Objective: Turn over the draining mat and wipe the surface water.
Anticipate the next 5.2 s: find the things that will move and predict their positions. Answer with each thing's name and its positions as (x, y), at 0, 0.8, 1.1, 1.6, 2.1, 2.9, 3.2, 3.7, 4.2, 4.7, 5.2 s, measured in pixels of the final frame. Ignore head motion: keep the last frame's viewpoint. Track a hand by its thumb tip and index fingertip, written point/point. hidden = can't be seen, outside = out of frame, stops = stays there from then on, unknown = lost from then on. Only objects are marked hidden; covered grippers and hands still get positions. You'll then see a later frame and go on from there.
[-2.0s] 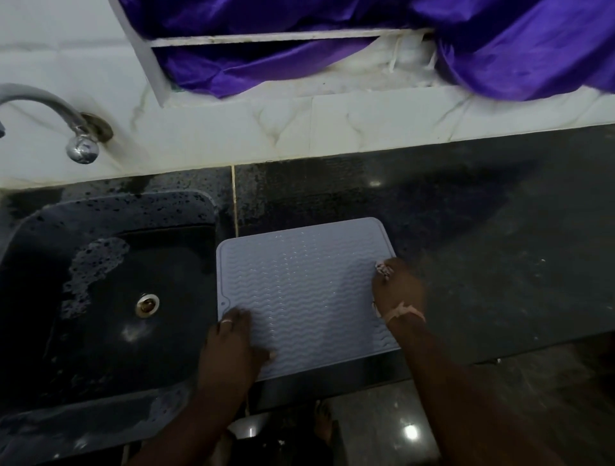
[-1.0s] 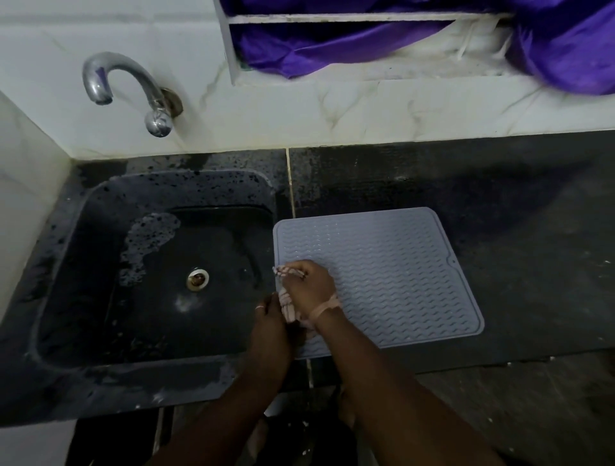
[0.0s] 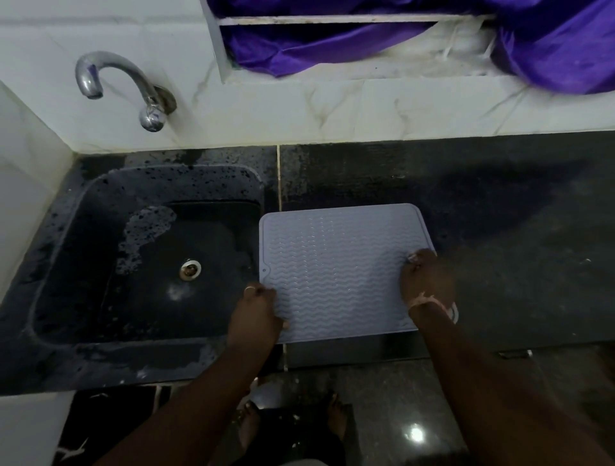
checkered cloth: (413, 263) (273, 286) (297, 290) (427, 278) (355, 289) (348, 292) (420, 276) (327, 290) (264, 308) (414, 304) (322, 314)
left hand: (287, 325)/(276, 298) (274, 317)/(270, 296) (279, 325)/(265, 288) (282, 324)/(275, 294) (283, 324)/(274, 293) (262, 325)/(266, 301) (267, 334)/(270, 307) (270, 336)/(270, 304) (268, 339)/(262, 314) (260, 336)/(265, 315) (270, 340)/(266, 318)
right hand: (416, 257)/(419, 261) (271, 278)/(273, 271) (298, 269)/(295, 267) (428, 274)/(431, 280) (356, 287)/(356, 292) (352, 277)/(349, 276) (423, 269)/(426, 275) (326, 287)/(327, 288) (257, 288)/(257, 285) (419, 291)/(422, 296) (321, 312)/(321, 311)

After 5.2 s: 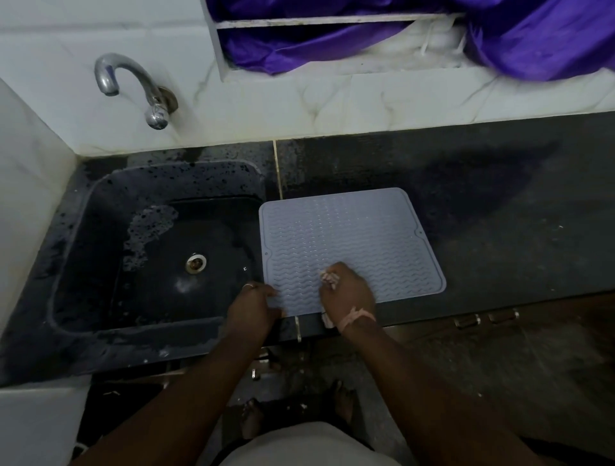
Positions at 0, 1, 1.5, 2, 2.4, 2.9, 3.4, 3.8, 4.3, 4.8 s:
checkered cloth: (329, 285) (413, 281) (347, 292) (283, 311) (365, 281) (365, 304) (281, 317) (376, 300) (304, 318) (401, 241)
left hand: (282, 313)/(277, 294) (270, 309)/(277, 295) (281, 316)/(279, 295) (270, 314)/(278, 298) (276, 312)/(279, 294) (272, 306)/(280, 292) (267, 308)/(281, 300) (267, 306)/(276, 292) (264, 300)/(278, 293) (278, 290)/(275, 254)
right hand: (328, 283)/(328, 283) (416, 264)/(419, 266) (351, 286)/(352, 290) (279, 300)/(281, 297) (372, 263)/(368, 264) (377, 281)/(384, 285) (282, 303)/(287, 303) (390, 278)/(387, 283) (305, 303)/(306, 299) (407, 246)/(410, 229)

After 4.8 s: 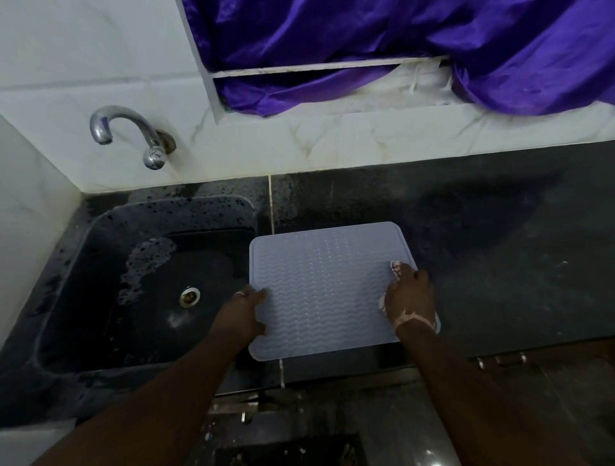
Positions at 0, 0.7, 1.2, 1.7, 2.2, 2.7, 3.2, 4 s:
checkered cloth: (392, 279) (253, 298) (347, 253) (349, 239) (241, 254) (353, 236) (327, 274) (334, 308)
left hand: (264, 330)/(263, 291) (263, 310)/(249, 285) (235, 269)/(250, 277) (235, 258)/(252, 265) (233, 255)/(253, 262) (226, 268)/(251, 276) (252, 274)/(262, 280) (254, 306)/(257, 290)
right hand: (398, 284)/(402, 266) (250, 292)/(246, 285) (353, 254)/(352, 248) (352, 233)/(346, 236) (240, 254)/(240, 259) (356, 235)/(356, 242) (328, 255)/(322, 260) (342, 290)/(337, 285)

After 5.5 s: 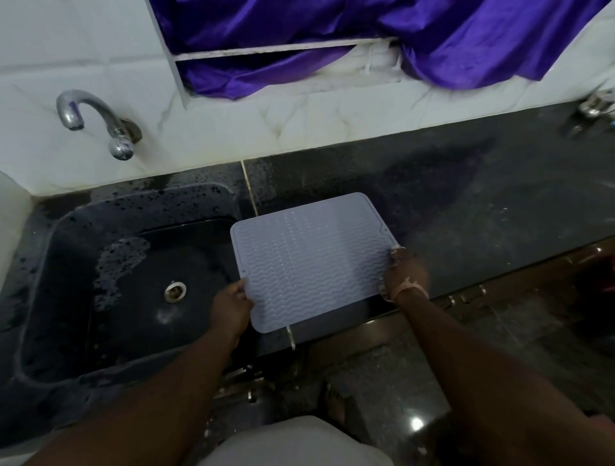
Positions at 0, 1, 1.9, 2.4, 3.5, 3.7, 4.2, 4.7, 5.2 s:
checkered cloth: (392, 264) (375, 228) (292, 225) (341, 193) (248, 233) (236, 246) (230, 252) (236, 250) (252, 258)
left hand: (255, 301)/(253, 285) (269, 277)/(265, 260) (283, 270)/(276, 244) (262, 266)/(258, 239) (232, 245)/(241, 233) (233, 263)/(237, 239) (186, 236)/(231, 232) (182, 254)/(232, 248) (182, 258)/(232, 253)
right hand: (395, 265)/(395, 253) (376, 236)/(380, 223) (295, 232)/(289, 221) (341, 200)/(338, 191) (250, 218)/(248, 213) (225, 234)/(224, 236) (222, 236)/(217, 235) (232, 226)/(228, 231) (247, 237)/(241, 242)

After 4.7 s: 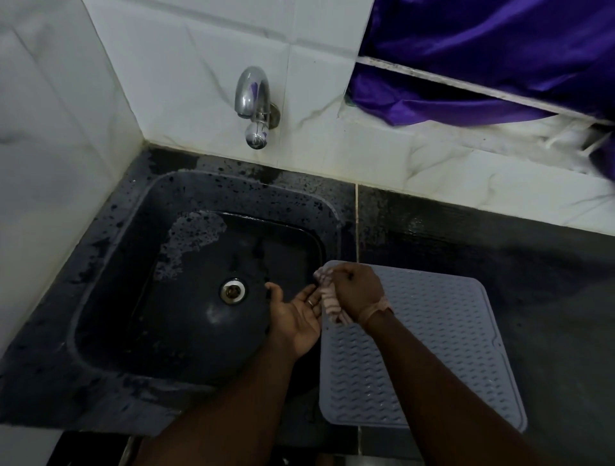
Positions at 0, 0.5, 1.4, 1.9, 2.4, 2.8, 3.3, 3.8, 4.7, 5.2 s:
checkered cloth: (331, 298) (347, 319) (343, 431) (356, 463) (388, 443) outside outside (445, 458) outside (517, 421)
left hand: (273, 278)/(320, 287) (270, 283)/(318, 292) (260, 328)/(310, 339) (262, 335)/(307, 338) (292, 364)/(311, 363) (323, 442)/(301, 376) (355, 456)/(349, 386) (395, 455)/(387, 388) (444, 439)/(446, 413) (465, 414)/(462, 400)
right hand: (337, 270)/(328, 271) (351, 292)/(341, 294) (333, 389)/(321, 382) (341, 418)/(330, 416) (382, 402)/(373, 412) (357, 454)/(336, 441) (397, 441)/(379, 430) (441, 426)/(425, 416) (530, 444)/(522, 433) (555, 402)/(544, 410)

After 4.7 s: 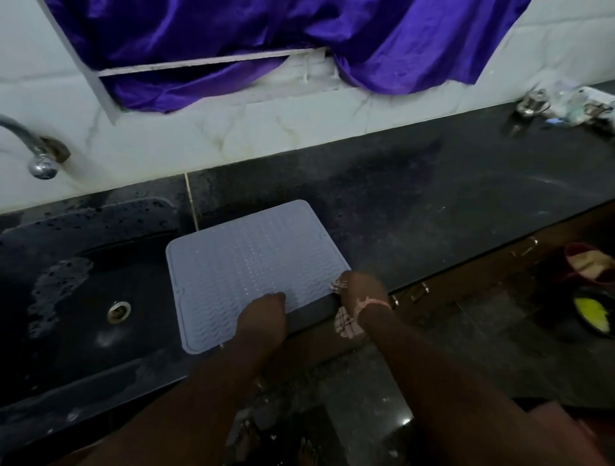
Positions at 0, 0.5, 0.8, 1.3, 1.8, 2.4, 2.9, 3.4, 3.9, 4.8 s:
checkered cloth: (346, 313) (336, 276) (335, 286) (339, 278) (348, 279) (332, 251) (317, 215) (302, 216) (282, 227) (206, 243)
left hand: (278, 313)/(282, 297) (294, 290)/(296, 283) (296, 281)/(303, 267) (308, 256)/(309, 245) (306, 245)/(300, 241) (302, 248)/(301, 223) (299, 238)/(300, 228) (296, 239)/(300, 225) (222, 248)/(222, 229) (192, 250)/(193, 245)
right hand: (343, 285)/(343, 282) (350, 249)/(352, 259) (336, 258)/(335, 256) (336, 252)/(338, 252) (335, 246)/(337, 250) (321, 228)/(323, 226) (305, 197)/(306, 200) (298, 197)/(295, 201) (279, 206)/(279, 206) (184, 232)/(186, 234)

